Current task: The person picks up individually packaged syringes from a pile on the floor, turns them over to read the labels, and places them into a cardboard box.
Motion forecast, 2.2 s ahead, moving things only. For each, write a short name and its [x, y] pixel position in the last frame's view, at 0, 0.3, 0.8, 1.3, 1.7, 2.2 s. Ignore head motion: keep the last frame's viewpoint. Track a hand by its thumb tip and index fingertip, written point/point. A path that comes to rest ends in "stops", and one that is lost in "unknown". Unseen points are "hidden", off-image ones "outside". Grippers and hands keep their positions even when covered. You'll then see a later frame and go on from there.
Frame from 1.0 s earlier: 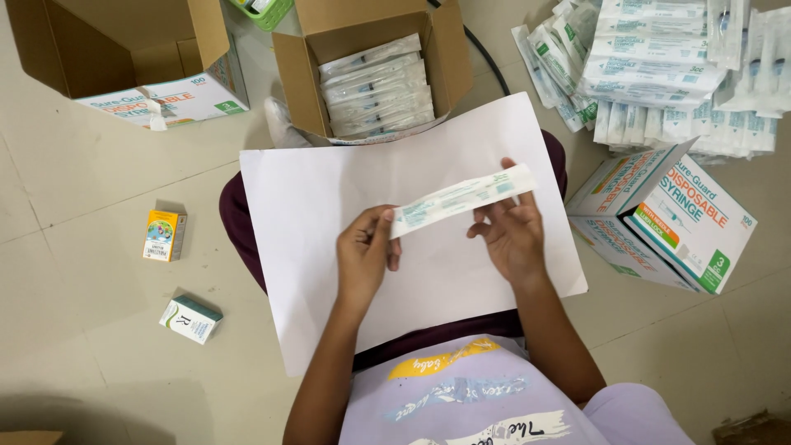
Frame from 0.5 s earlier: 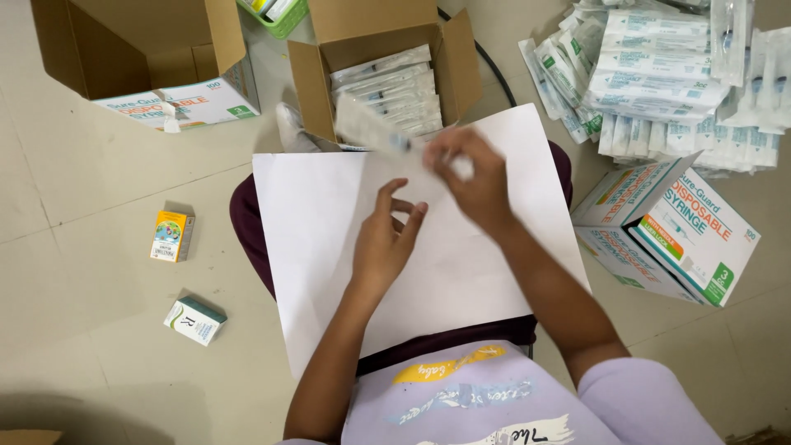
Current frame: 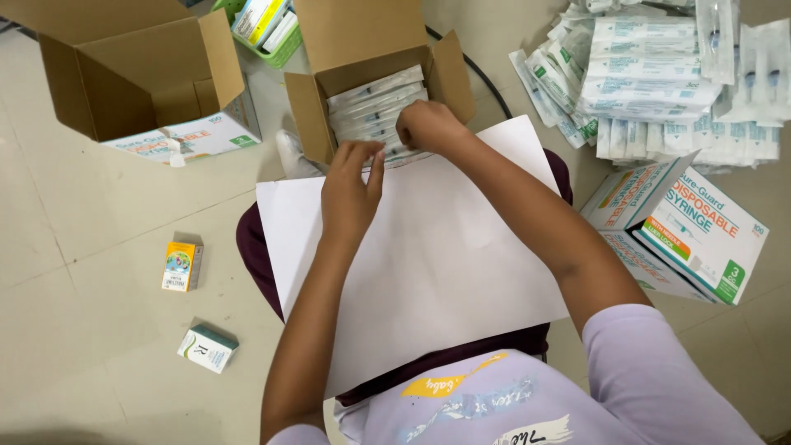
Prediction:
single packaged syringe: [386, 148] [393, 143] [423, 151] [437, 138] stops
clear syringe packet with blue needle hubs: [760, 77] [760, 77] [760, 77] [790, 93] outside outside
left hand: [382, 154]/[380, 150] [401, 145]/[395, 148] [419, 142]/[410, 145] [508, 147]/[506, 122] [517, 152]/[516, 133] [527, 161]/[527, 144]
right hand: [411, 139]/[408, 141] [410, 138]/[409, 138] [735, 65]/[736, 62] [776, 125]/outside outside [776, 107]/outside

